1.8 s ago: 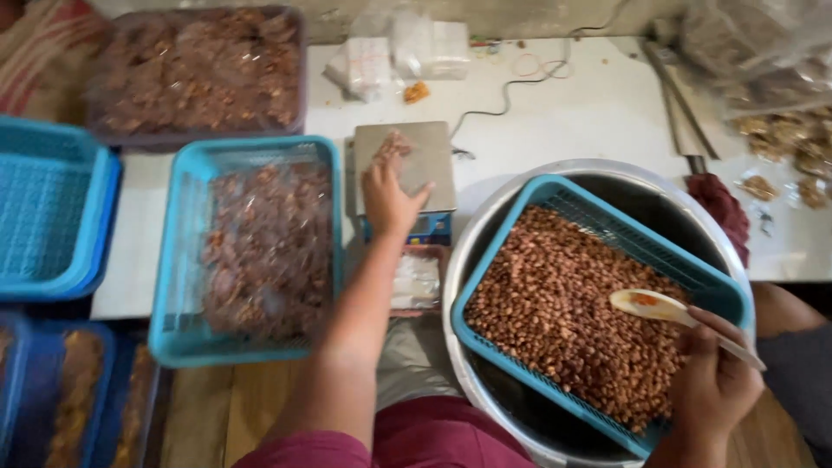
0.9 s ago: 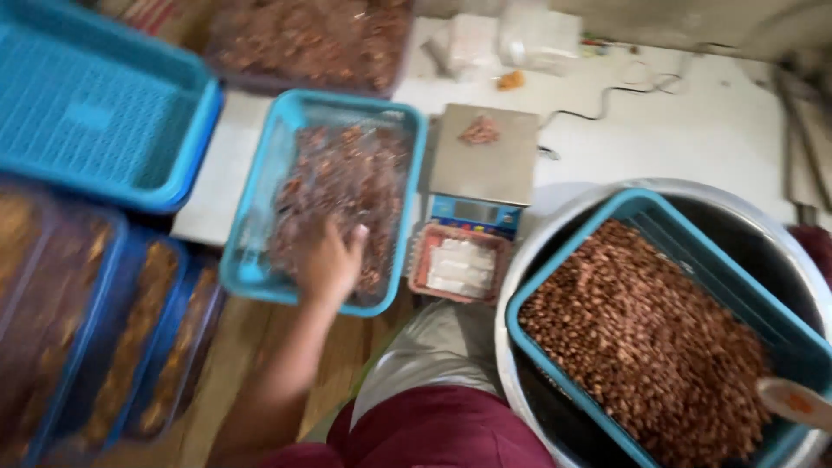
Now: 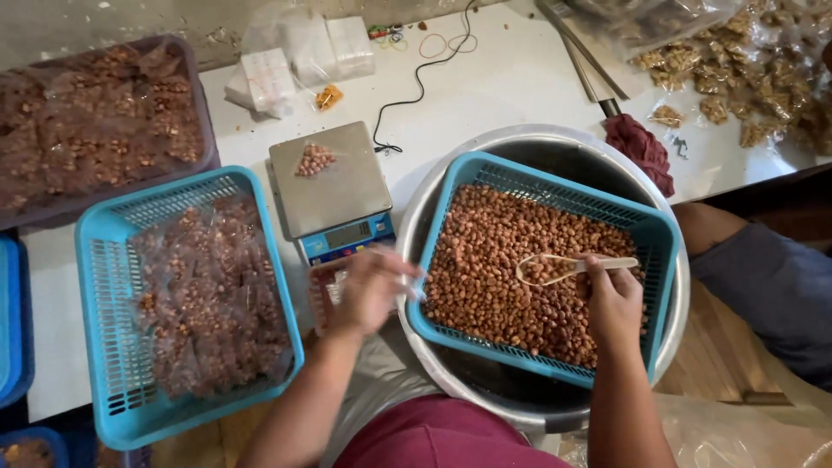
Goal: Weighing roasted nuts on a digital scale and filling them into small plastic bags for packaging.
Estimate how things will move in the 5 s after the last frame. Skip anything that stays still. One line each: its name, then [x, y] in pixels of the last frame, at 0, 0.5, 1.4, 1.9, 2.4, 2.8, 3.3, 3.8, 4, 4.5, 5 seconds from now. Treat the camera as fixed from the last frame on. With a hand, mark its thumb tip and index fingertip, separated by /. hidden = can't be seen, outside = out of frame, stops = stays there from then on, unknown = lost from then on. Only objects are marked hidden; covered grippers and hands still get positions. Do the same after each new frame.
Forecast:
cream plastic spoon: [567, 266] [552, 258] [574, 270] [589, 265] [572, 270] [580, 264] [584, 264] [571, 267] [561, 267] [566, 262] [573, 265]
small clear bag of nuts: [315, 160] [315, 160] [315, 160] [381, 185] [499, 299] [461, 283] [309, 163] [317, 194] stops
small clear bag of nuts: [406, 282] [482, 297] [332, 189] [312, 189] [312, 189] [312, 189] [372, 214] [439, 242] [477, 296] [483, 307] [487, 295]
left hand: [396, 264]/[410, 262] [506, 300]/[499, 297] [351, 197]/[349, 186] [364, 169]/[374, 169] [502, 329]/[509, 279] [467, 277]/[479, 280] [365, 189]/[321, 151] [450, 255]/[442, 224] [486, 312]/[494, 267] [487, 322]/[503, 290] [494, 300]/[506, 281]
right hand: [590, 259]/[578, 259] [579, 247]/[565, 246] [602, 262]/[592, 268] [621, 263]/[607, 256] [607, 260]/[590, 257] [616, 256]/[600, 252] [613, 261]/[603, 256] [596, 260]/[584, 263] [587, 263]/[576, 262] [592, 256]/[578, 255] [604, 274]/[591, 264]

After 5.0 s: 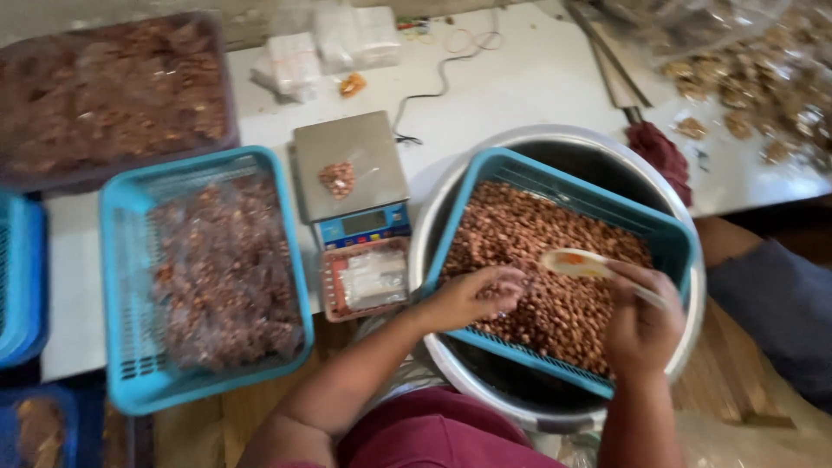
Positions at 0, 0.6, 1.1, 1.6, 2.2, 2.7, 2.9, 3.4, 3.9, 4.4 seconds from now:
cream plastic spoon: [593, 266] [624, 275] [653, 279] [672, 282] [599, 271] [570, 270] [580, 255] [613, 243] [608, 271] [602, 267]
small clear bag of nuts: [339, 178] [338, 176] [158, 336] [188, 360] stops
small clear bag of nuts: [502, 291] [337, 146] [341, 148] [341, 148] [341, 148] [341, 148] [341, 148] [341, 148] [343, 147] [463, 227]
small clear bag of nuts: hidden hidden hidden hidden [366, 257] [481, 298] [504, 292] [513, 275] [347, 162] [351, 174]
left hand: [509, 297]/[522, 279] [373, 183]/[354, 164] [162, 326]/[168, 330] [375, 284]/[376, 268] [373, 249]/[388, 254] [485, 285]/[491, 292] [521, 304]/[513, 292] [521, 287]/[530, 259] [385, 182]/[361, 152] [429, 202]/[465, 213]
right hand: [625, 278]/[612, 267] [662, 277]/[649, 267] unknown

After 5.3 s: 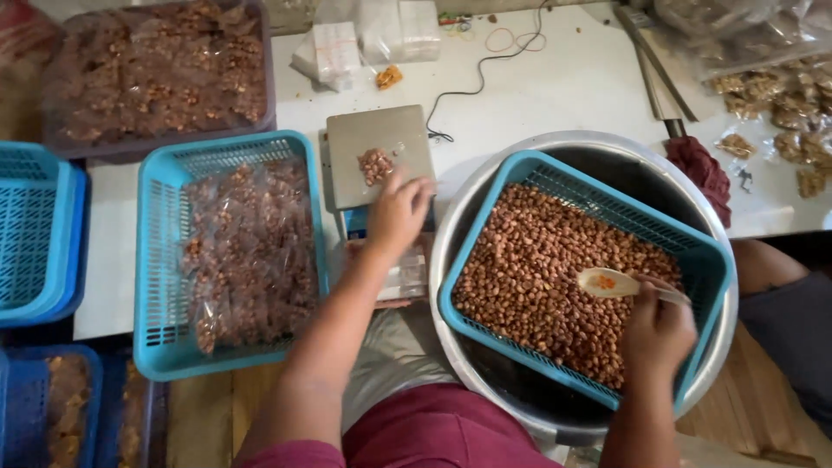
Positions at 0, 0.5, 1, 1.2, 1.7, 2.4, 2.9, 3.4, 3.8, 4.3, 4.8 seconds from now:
cream plastic spoon: [621, 285] [627, 287] [615, 288] [616, 282] [632, 293] [669, 303] [627, 293] [601, 280] [601, 267] [688, 260] [619, 285]
small clear bag of nuts: [413, 190] [403, 178] [391, 165] [391, 165] [385, 170] [275, 157] hidden hidden hidden hidden hidden
small clear bag of nuts: [376, 165] [423, 167] [533, 301] [531, 300] [398, 178] [280, 159] hidden hidden hidden hidden hidden
small clear bag of nuts: hidden hidden hidden hidden hidden hidden hidden [446, 262] [524, 286] [532, 270] [385, 169]
left hand: [427, 193]/[431, 188] [419, 155]/[412, 141] [528, 328]/[549, 276] [535, 316]/[551, 278] [415, 180]/[410, 165] [289, 168]/[274, 138] [400, 302]/[402, 273] [448, 255]/[453, 261] [535, 305]/[528, 285] [525, 256]/[542, 246] [417, 199]/[405, 174]
right hand: [650, 285]/[642, 279] [667, 291]/[651, 283] [652, 293]/[636, 279] [653, 289]/[640, 278] [674, 297]/[661, 287] [716, 310]/[707, 303] [634, 290]/[623, 299] [631, 272]/[614, 279] [631, 266]/[610, 262] [707, 268]/[697, 265] [626, 278]/[610, 297]

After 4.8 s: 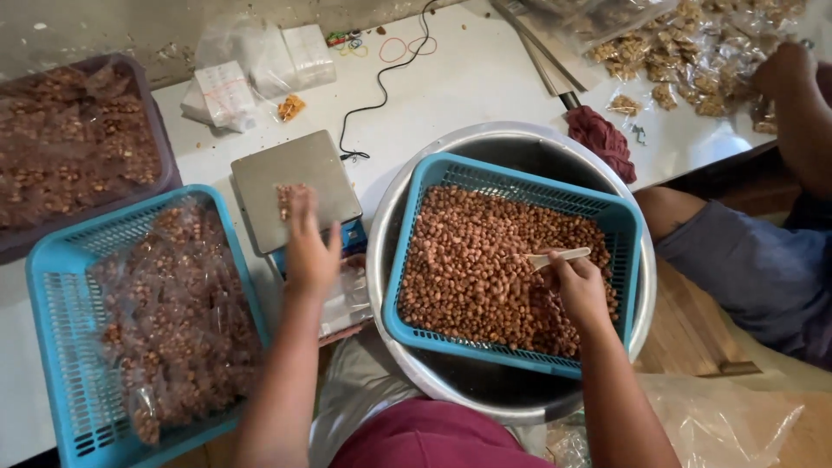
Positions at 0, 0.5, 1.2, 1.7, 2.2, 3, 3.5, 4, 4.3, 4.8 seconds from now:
cream plastic spoon: [546, 259] [527, 246] [510, 250] [491, 255] [555, 237] [536, 248] [526, 251] [538, 254] [538, 256] [527, 253]
small clear bag of nuts: [294, 202] [288, 202] [288, 202] [288, 202] [288, 202] [340, 222] [463, 292] [294, 211] [287, 209] [272, 203]
small clear bag of nuts: hidden hidden [437, 283] [458, 277] [386, 224] [276, 175] [276, 175] [276, 175] [301, 169] [452, 286]
left hand: [339, 223]/[319, 201] [337, 304]/[340, 286] [455, 291]/[452, 292] [474, 296]/[467, 265] [397, 217]/[402, 215] [334, 214]/[337, 213] [472, 312]/[478, 267] [308, 212]/[307, 192] [316, 174]/[294, 146] [459, 312]/[464, 261]
right hand: [550, 251]/[541, 271] [548, 235]/[535, 239] [534, 238]/[521, 238] [515, 257]/[501, 255] [582, 228]/[567, 227] [562, 238]/[548, 234] [556, 238]/[540, 234] [569, 246]/[554, 244] [567, 248]/[552, 245] [558, 249]/[544, 240]

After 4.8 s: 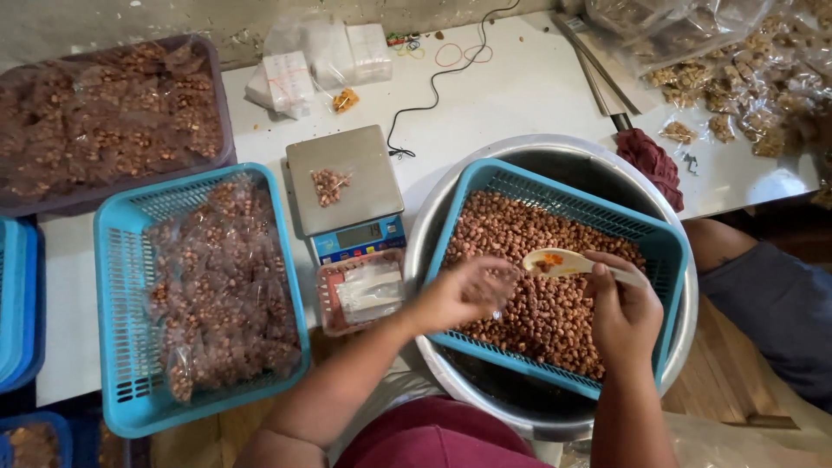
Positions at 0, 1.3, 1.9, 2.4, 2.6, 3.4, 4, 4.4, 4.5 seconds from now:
cream plastic spoon: [572, 264] [595, 273] [621, 267] [585, 264] [578, 263] [542, 276] [583, 268] [571, 262] [567, 263]
small clear bag of nuts: [329, 186] [199, 190] hidden hidden hidden hidden hidden hidden hidden
small clear bag of nuts: [491, 287] [204, 179] hidden hidden hidden hidden hidden hidden hidden
small clear bag of nuts: hidden hidden hidden hidden [374, 261] [503, 289] [348, 193] [338, 190] [338, 190]
left hand: [495, 315]/[506, 264] [203, 173]/[203, 172] [339, 239]/[332, 235] [367, 291]/[375, 272] [371, 243]/[386, 250] [515, 312]/[509, 282] [362, 196]/[359, 181] [379, 313]/[375, 294] [378, 314]/[378, 291]
right hand: [605, 263]/[592, 253] [629, 272]/[618, 263] [643, 274]/[640, 268] [606, 256]/[592, 263] [601, 254]/[586, 258] [563, 290]/[544, 286] [589, 261]/[577, 278] [587, 256]/[573, 259] [588, 255]/[574, 255]

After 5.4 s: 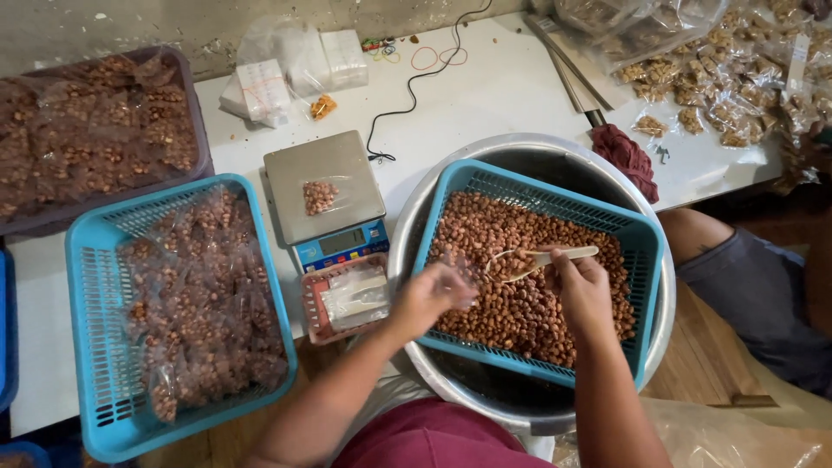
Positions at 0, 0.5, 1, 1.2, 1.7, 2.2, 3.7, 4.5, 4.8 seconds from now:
cream plastic spoon: [533, 261] [527, 261] [570, 273] [565, 272] [557, 267] [550, 262] [584, 273] stops
small clear bag of nuts: [321, 196] [321, 196] [340, 207] [348, 211] [372, 225] [482, 297] [307, 189] stops
small clear bag of nuts: [455, 278] [486, 280] [344, 164] [313, 166] [307, 166] [307, 166] [474, 291] [469, 307] [340, 215]
left hand: [463, 292]/[459, 288] [492, 301]/[486, 274] [361, 164]/[361, 163] [346, 178]/[325, 159] [394, 233]/[386, 222] [481, 318]/[493, 276] [468, 277]/[476, 266] [472, 276]/[486, 283] [363, 204]/[361, 197]
right hand: [557, 250]/[543, 248] [545, 273]/[527, 270] [595, 272]/[585, 276] [593, 267]/[579, 273] [585, 263]/[570, 261] [587, 256]/[570, 250] [616, 271]/[599, 266] stops

